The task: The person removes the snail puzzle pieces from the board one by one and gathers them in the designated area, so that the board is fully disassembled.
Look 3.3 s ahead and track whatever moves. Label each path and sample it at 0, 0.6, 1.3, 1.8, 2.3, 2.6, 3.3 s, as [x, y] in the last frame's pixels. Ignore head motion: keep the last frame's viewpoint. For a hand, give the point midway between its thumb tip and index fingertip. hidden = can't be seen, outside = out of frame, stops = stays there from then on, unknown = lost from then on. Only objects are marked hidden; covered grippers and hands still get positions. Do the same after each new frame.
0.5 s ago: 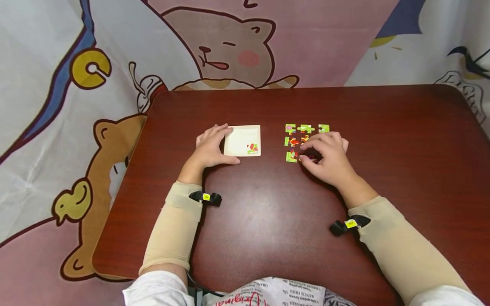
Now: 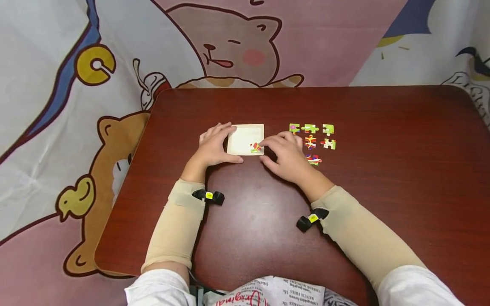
green and red corner puzzle piece: [256, 148] [255, 147] [255, 148] [253, 149] [260, 151] [279, 152] [323, 153]
right hand: [266, 152] [260, 142] [258, 146] [257, 149] [264, 148] [284, 150] [327, 154]

